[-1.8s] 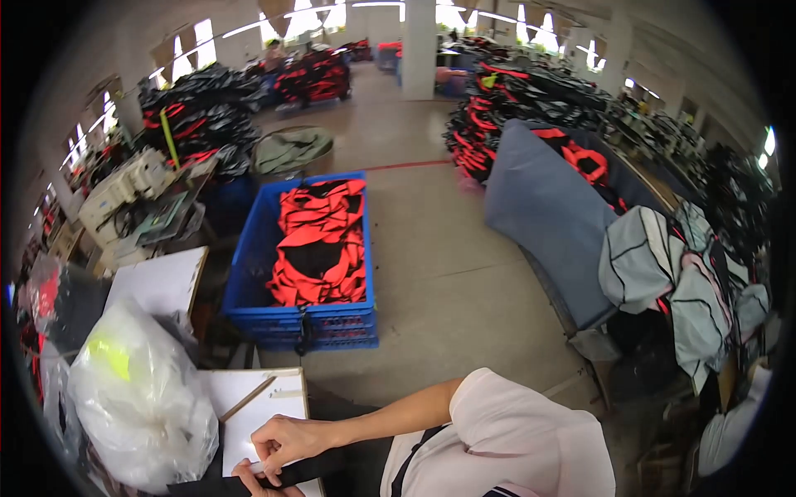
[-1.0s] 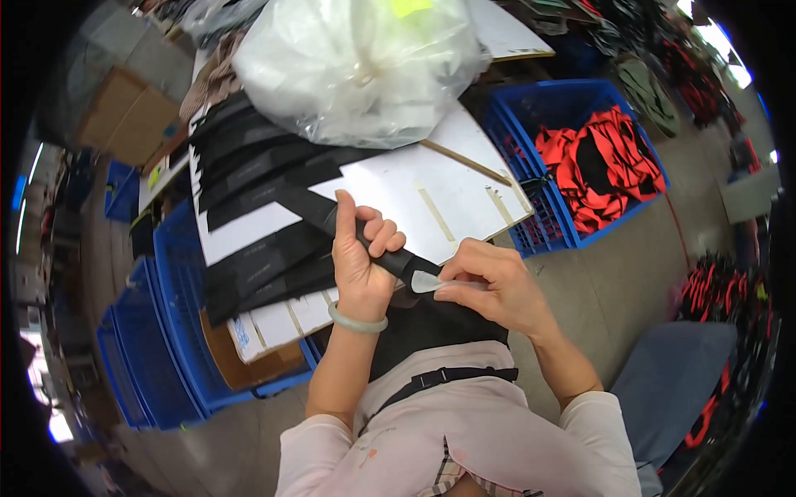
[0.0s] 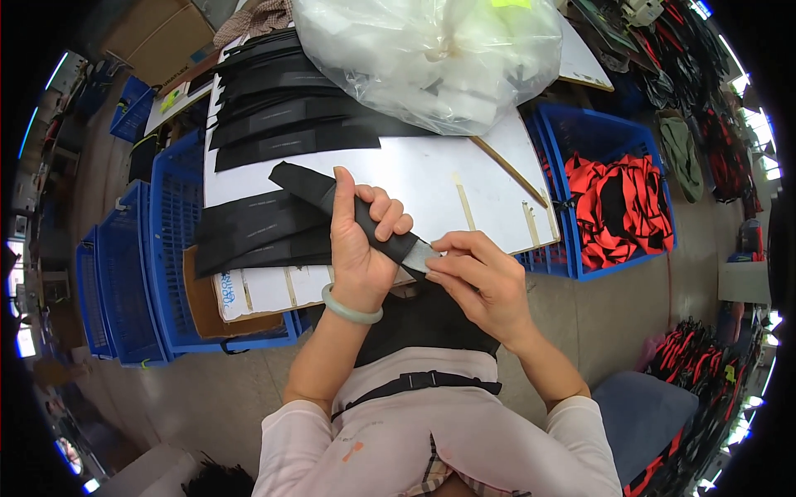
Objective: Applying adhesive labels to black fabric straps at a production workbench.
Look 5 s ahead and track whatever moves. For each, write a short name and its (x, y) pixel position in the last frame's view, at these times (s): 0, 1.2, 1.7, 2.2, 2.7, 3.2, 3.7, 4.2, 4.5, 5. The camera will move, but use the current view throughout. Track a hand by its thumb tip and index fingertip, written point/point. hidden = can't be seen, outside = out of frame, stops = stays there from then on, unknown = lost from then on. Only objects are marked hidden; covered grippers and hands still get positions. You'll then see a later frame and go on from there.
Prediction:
black fabric strap: (352, 211) (327, 210) (403, 194) (409, 232) (399, 218) (439, 251) (426, 252) (436, 271) (414, 255) (432, 249)
left hand: (333, 171)/(365, 201) (360, 210)/(394, 239) (420, 259)/(417, 230) (410, 233)/(410, 253) (407, 226)/(406, 233) (456, 322)/(464, 276) (448, 294)/(453, 259) (318, 235)/(295, 204) (356, 240)/(332, 199) (440, 292)/(450, 245)
right hand: (433, 276)/(439, 263) (417, 297)/(418, 276) (477, 242)/(483, 232) (472, 262)/(478, 260) (466, 252)/(470, 244) (480, 260)/(477, 246) (488, 267)/(486, 240) (501, 261)/(494, 245) (481, 251)/(477, 233) (500, 257)/(498, 239)

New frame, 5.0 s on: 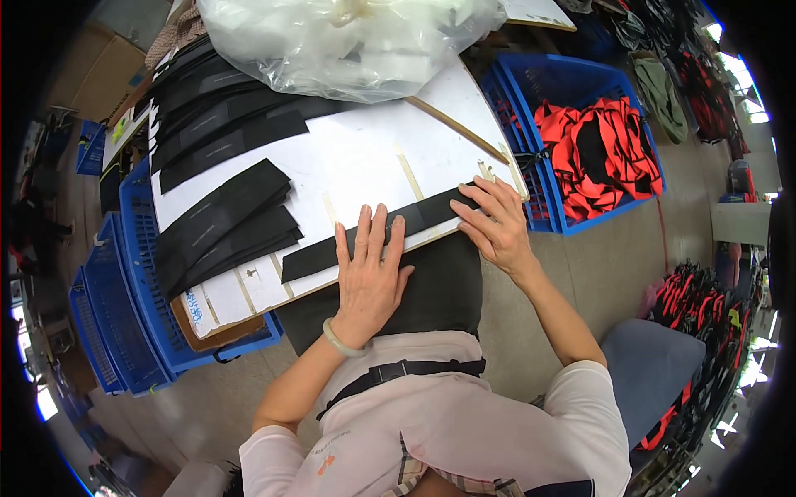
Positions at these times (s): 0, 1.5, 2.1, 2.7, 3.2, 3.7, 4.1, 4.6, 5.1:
black fabric strap: (386, 229) (387, 233) (385, 233) (386, 234) (390, 232) (400, 230) (387, 232) (381, 240) (222, 265)
left hand: (403, 272)/(402, 222) (420, 267)/(418, 221) (420, 267)/(418, 221) (424, 258)/(418, 223) (423, 262)/(421, 223) (415, 250)/(424, 216) (434, 253)/(431, 215) (401, 299)/(394, 284) (228, 296)/(231, 281)
right hand: (464, 226)/(458, 206) (466, 223)/(460, 206) (466, 219)/(461, 204) (345, 257)/(334, 242) (317, 268)/(323, 256) (330, 257)/(339, 247) (328, 251)/(330, 242) (425, 228)/(405, 214) (236, 253)/(225, 246)

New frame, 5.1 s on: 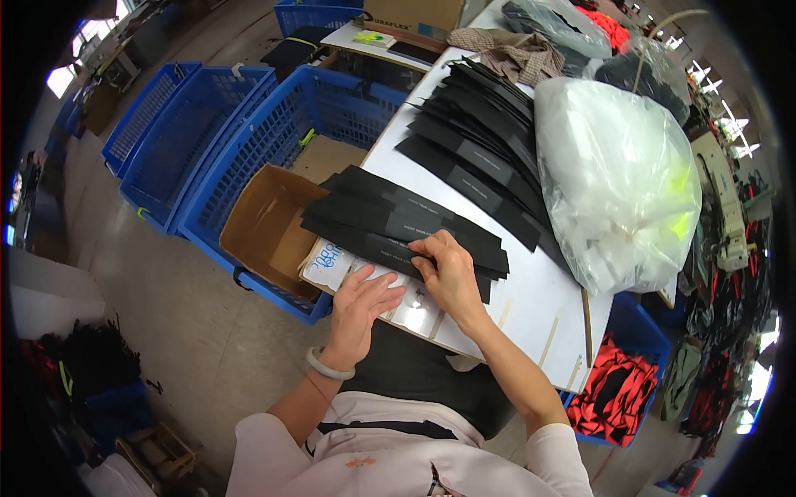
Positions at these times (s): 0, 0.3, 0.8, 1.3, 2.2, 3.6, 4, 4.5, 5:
stack of black fabric straps: (408, 229) (408, 229) (401, 238) (407, 257) (440, 327) (245, 235) (296, 248) (314, 241) (314, 241)
left hand: (379, 281)/(375, 266) (380, 259)/(387, 267) (387, 261)/(390, 270) (392, 268)/(399, 270) (417, 350)/(443, 330) (225, 234)/(251, 217) (282, 238)/(292, 234) (310, 265)/(303, 274) (260, 242)/(258, 240)
right hand: (417, 262)/(416, 248) (423, 269)/(426, 260) (420, 231)/(435, 206) (413, 258)/(416, 253) (448, 353)/(481, 322) (376, 306)/(385, 260) (388, 321)/(397, 285) (388, 331)/(394, 297) (366, 300)/(366, 268)

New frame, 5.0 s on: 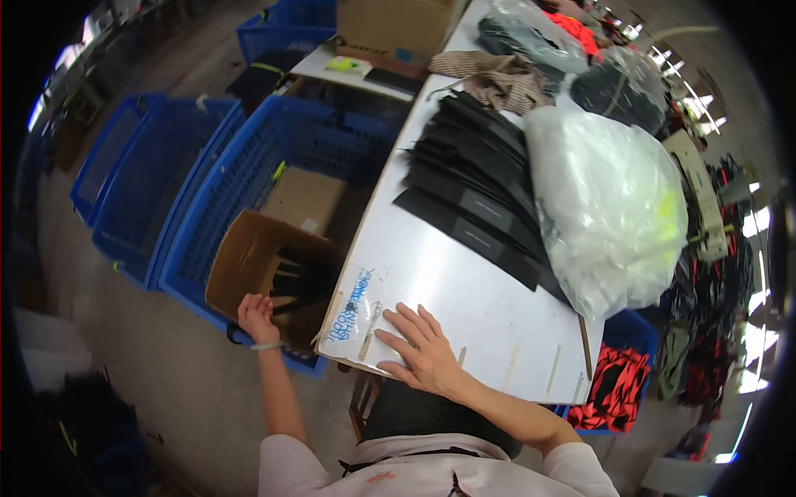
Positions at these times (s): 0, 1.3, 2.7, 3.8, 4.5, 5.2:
black fabric strap: (473, 237) (505, 326) (527, 328) (539, 339) (534, 352) (534, 352)
translucent white label: hidden hidden hidden (556, 348) (540, 366) (534, 373)
left hand: (252, 296)/(249, 293) (513, 312)/(518, 310) (543, 322)/(538, 337) (550, 353)/(549, 342) (544, 373)/(543, 351) (544, 371)/(539, 365)
right hand: (386, 363)/(384, 333) (512, 352)/(508, 358) (517, 368)/(527, 357) (564, 372)/(562, 367) (541, 389)/(549, 385) (532, 395)/(538, 380)

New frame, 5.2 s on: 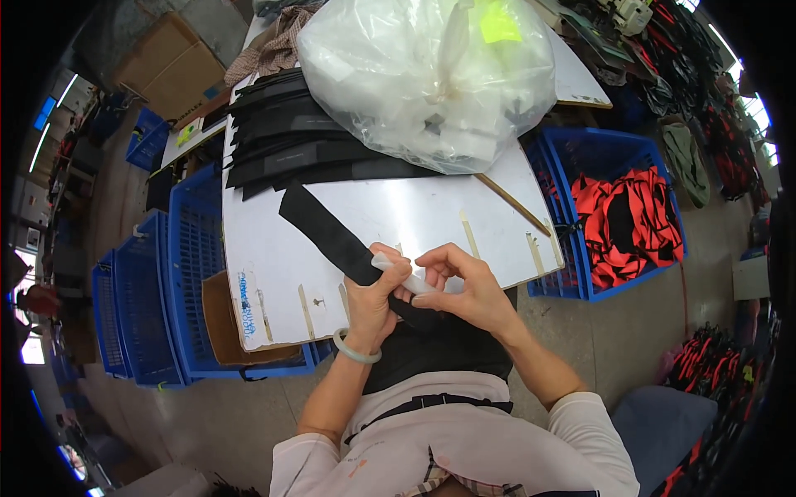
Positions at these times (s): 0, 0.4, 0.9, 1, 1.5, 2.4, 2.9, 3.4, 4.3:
black fabric strap: (356, 258) (356, 253) (343, 261) (341, 262) (338, 262) (328, 262) (326, 261) (316, 255) (329, 248)
translucent white label: (402, 275) (404, 273) (400, 295) (398, 295) (404, 292) (382, 286) (374, 286) (374, 283) hidden
left hand: (409, 266)/(403, 263) (400, 252)/(395, 260) (317, 224)/(338, 245) (317, 226)/(338, 246) (308, 236)/(337, 254) (290, 238)/(318, 253) (307, 235)/(330, 255) (307, 236)/(333, 251) (304, 224)/(332, 237)
right hand: (422, 299)/(417, 279) (406, 277)/(411, 272) (415, 309)/(420, 292) (414, 305)/(420, 292) (399, 300)/(416, 293) (396, 305)/(401, 294) (390, 300)/(395, 295) (381, 292)/(386, 286) (371, 309)/(366, 274)

